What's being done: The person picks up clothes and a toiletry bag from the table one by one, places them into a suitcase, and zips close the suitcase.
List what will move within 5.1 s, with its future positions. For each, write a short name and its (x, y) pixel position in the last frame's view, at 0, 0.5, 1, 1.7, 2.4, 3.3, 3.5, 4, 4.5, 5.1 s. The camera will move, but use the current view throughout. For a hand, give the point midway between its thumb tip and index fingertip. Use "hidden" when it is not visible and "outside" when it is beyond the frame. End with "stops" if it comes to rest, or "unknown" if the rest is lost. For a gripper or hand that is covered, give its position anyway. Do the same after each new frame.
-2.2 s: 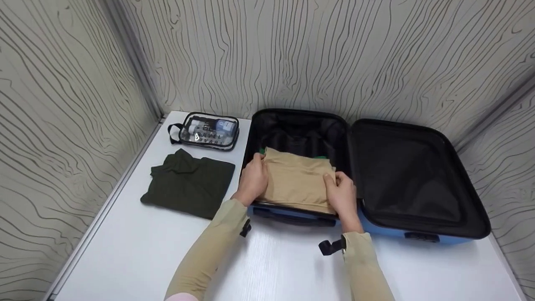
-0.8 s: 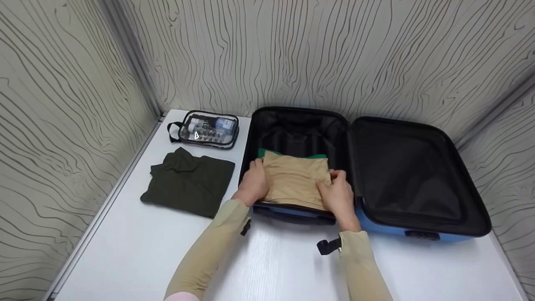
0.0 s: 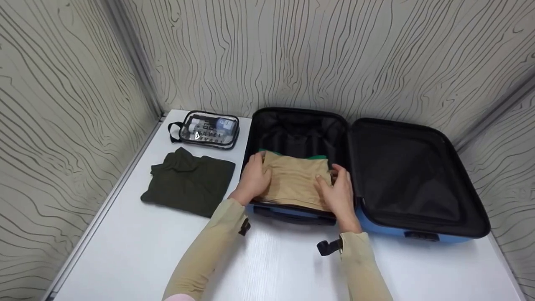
left hand: (273, 166) (267, 155) (256, 150) (232, 144) (209, 141) (184, 144) (179, 145) (171, 151) (172, 168) (170, 181)
right hand: (332, 177) (328, 172) (321, 169) (307, 166) (296, 161) (267, 165) (261, 166) (247, 169) (233, 177) (221, 197)

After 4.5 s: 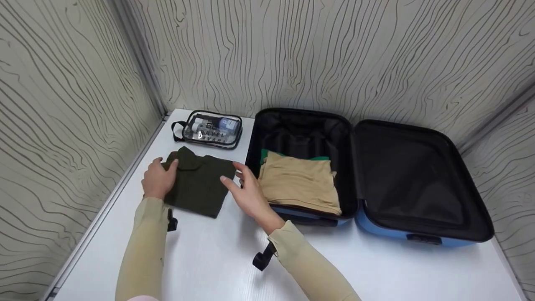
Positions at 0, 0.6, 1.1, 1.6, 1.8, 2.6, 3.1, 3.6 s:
folded dark green shirt: (195, 182) (195, 182) (195, 183) (197, 190) (199, 195) (199, 194) (195, 183) (199, 173)
left hand: (175, 166) (173, 180) (179, 189) (177, 192) (183, 191) (173, 183) (168, 173) (171, 163)
right hand: (235, 177) (223, 197) (230, 199) (232, 201) (226, 207) (225, 206) (220, 197) (227, 183)

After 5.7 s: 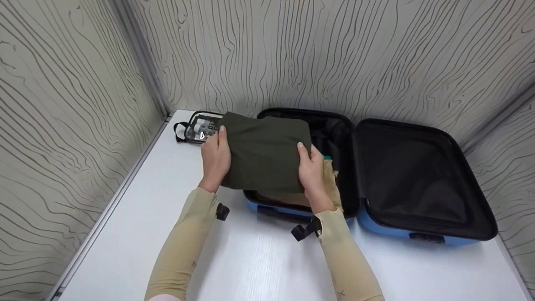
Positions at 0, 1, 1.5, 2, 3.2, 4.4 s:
folded dark green shirt: (264, 154) (289, 154) (298, 162) (302, 171) (303, 179) (303, 178)
left hand: (230, 145) (254, 146) (266, 149) (273, 158) (291, 175) (291, 183)
right hand: (304, 148) (328, 148) (338, 151) (343, 162) (332, 184) (330, 187)

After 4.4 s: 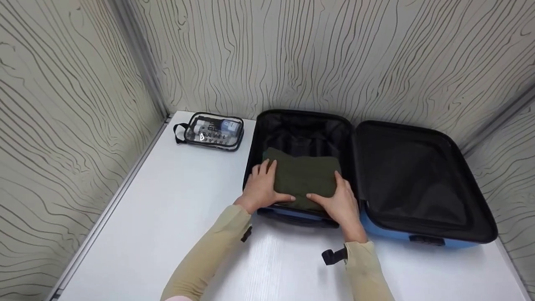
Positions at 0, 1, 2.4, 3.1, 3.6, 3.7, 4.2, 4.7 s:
clear toiletry bag with black trim: (214, 131) (214, 131) (214, 131) (213, 131) (212, 140) (211, 142) (206, 153) (205, 167)
left hand: (291, 185) (232, 140) (233, 156) (232, 162) (227, 168) (227, 168) (227, 172) (233, 183)
right hand: (330, 189) (332, 186) (341, 183) (340, 183) (339, 184) (339, 184) (338, 185) (334, 184)

